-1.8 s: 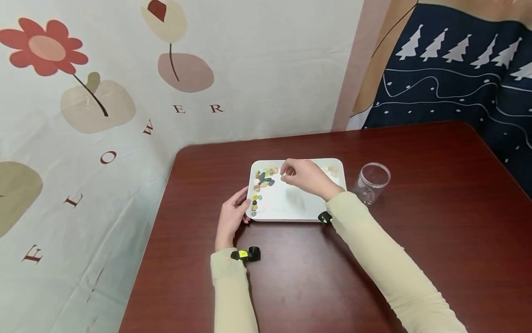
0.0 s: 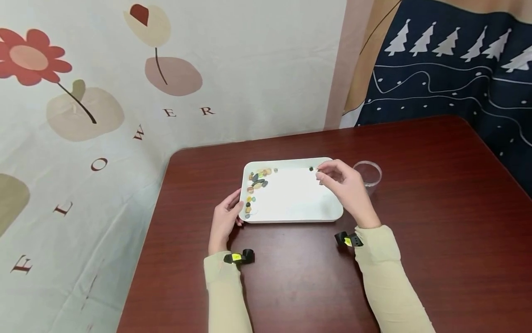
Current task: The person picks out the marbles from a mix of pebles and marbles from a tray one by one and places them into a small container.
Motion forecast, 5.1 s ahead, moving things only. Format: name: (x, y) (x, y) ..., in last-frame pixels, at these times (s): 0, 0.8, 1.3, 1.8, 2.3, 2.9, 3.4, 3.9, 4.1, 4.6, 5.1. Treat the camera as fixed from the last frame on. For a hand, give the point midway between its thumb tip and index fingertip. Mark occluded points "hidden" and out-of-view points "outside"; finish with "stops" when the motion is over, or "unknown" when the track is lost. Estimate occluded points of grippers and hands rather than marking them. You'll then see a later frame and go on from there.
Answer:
clear glass marble: (318, 171) (344, 161) (363, 157) (372, 157) (368, 161) (364, 166) hidden hidden hidden hidden hidden
right hand: (311, 173) (339, 160) (359, 157) (365, 157) (362, 162) (358, 166) stops

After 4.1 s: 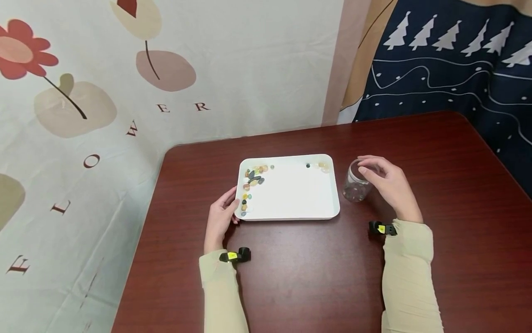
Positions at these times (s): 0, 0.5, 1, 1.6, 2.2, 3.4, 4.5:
right hand: (354, 166) (355, 165) (355, 163) (358, 156) (333, 160) (291, 160) (271, 158)

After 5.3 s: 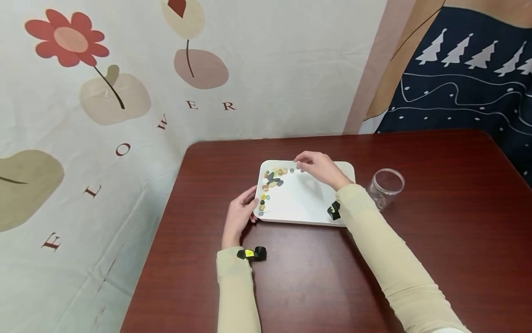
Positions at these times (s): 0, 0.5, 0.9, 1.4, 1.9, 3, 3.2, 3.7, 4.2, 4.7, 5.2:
gray-green glass marble: (292, 170) (292, 170) (292, 170) (292, 173) (294, 180) (296, 176) (298, 176) (305, 180) (319, 183) (327, 182) (341, 179)
right hand: (288, 163) (287, 170) (284, 172) (284, 176) (287, 183) (289, 177) (291, 178) (298, 181) (312, 184) (321, 184) (336, 179)

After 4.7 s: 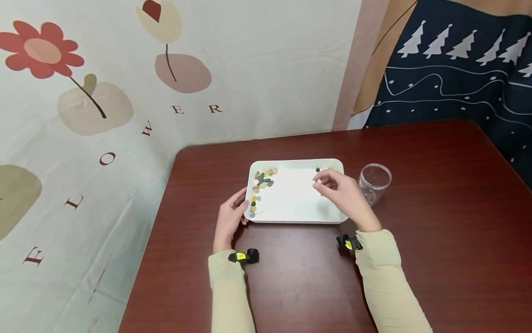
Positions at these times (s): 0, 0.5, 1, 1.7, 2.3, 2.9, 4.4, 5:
gray-green glass marble: (314, 181) (328, 177) (350, 171) (375, 165) (375, 167) (371, 170) hidden hidden
right hand: (307, 184) (322, 178) (343, 171) (367, 164) (368, 167) (366, 169) (366, 168) (367, 159)

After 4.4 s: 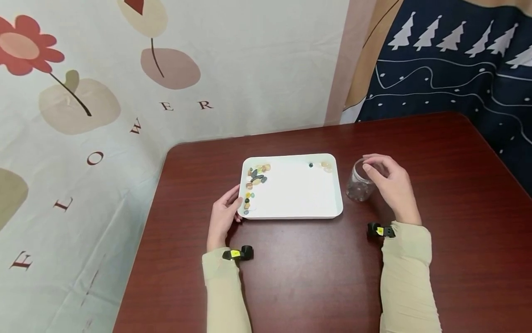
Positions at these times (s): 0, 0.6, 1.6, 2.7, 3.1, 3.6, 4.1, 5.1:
right hand: (358, 163) (358, 154) (317, 159) (282, 151) (268, 160) (261, 165) (256, 171) (257, 176)

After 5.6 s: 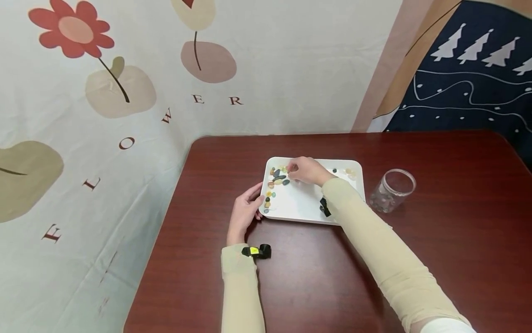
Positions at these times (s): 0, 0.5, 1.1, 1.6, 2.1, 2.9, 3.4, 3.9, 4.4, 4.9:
greenish glass marble: (288, 171) (293, 168) (306, 169) (337, 167) (371, 169) (401, 170) (404, 171) (400, 172) (399, 175) hidden
right hand: (282, 175) (286, 170) (299, 170) (330, 169) (364, 169) (394, 169) (398, 169) (394, 171) (392, 175) (392, 176)

